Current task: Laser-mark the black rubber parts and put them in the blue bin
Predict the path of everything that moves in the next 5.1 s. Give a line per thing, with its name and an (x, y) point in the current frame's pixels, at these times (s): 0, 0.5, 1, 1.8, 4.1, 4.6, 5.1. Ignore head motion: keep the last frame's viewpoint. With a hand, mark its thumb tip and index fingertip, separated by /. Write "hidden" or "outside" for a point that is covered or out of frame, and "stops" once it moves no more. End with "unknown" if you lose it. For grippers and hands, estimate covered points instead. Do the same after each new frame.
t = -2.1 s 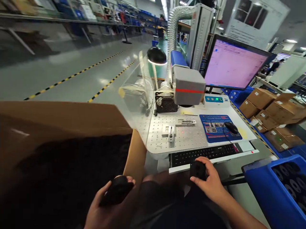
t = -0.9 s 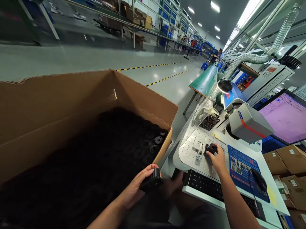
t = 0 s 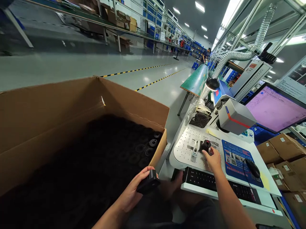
black rubber part: (206, 146) (207, 146) (207, 146) (207, 146) outside hidden hidden
black rubber part: (149, 182) (152, 181) (150, 178) (151, 177) hidden (165, 184) (165, 198)
right hand: (204, 151)/(209, 148) (215, 188)/(213, 181) (212, 191)/(209, 182) (216, 184)/(213, 177) outside unknown

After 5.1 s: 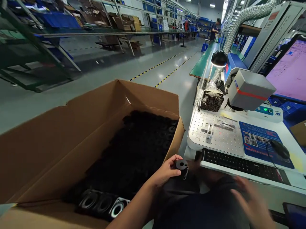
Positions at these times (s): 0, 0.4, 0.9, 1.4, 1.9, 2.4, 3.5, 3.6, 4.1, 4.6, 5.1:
black rubber part: (181, 168) (184, 173) (220, 132) (217, 128) stops
left hand: (181, 174)/(182, 162) (180, 180)/(188, 158) (176, 154)/(182, 153) (175, 155)/(181, 153) (175, 153)/(181, 152) (175, 153)/(181, 153) (178, 153)/(184, 152) stops

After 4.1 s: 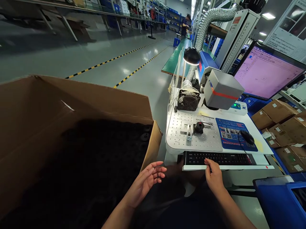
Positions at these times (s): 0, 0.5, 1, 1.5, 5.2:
right hand: (209, 167)/(205, 160) (210, 164)/(207, 158) (201, 133)/(205, 128) (195, 127)/(200, 126) unknown

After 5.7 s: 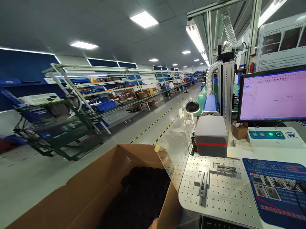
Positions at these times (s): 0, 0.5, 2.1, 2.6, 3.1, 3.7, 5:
black rubber part: hidden hidden hidden outside outside outside (222, 220)

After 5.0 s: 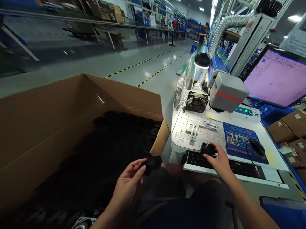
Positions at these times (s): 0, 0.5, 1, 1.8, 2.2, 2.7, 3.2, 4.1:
black rubber part: (208, 150) (201, 130) stops
black rubber part: (152, 164) (144, 163) (145, 163) (146, 163) stops
right hand: (205, 154)/(210, 144) (200, 132)/(202, 124) (201, 135)/(208, 129) (201, 134)/(204, 133) (202, 135)/(205, 134) (205, 135)/(209, 133) (214, 173)/(211, 166) (205, 136)/(210, 133)

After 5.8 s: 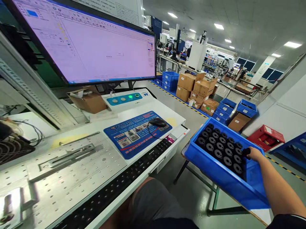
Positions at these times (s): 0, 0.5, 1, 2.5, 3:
black rubber part: hidden hidden outside (34, 195) (45, 191)

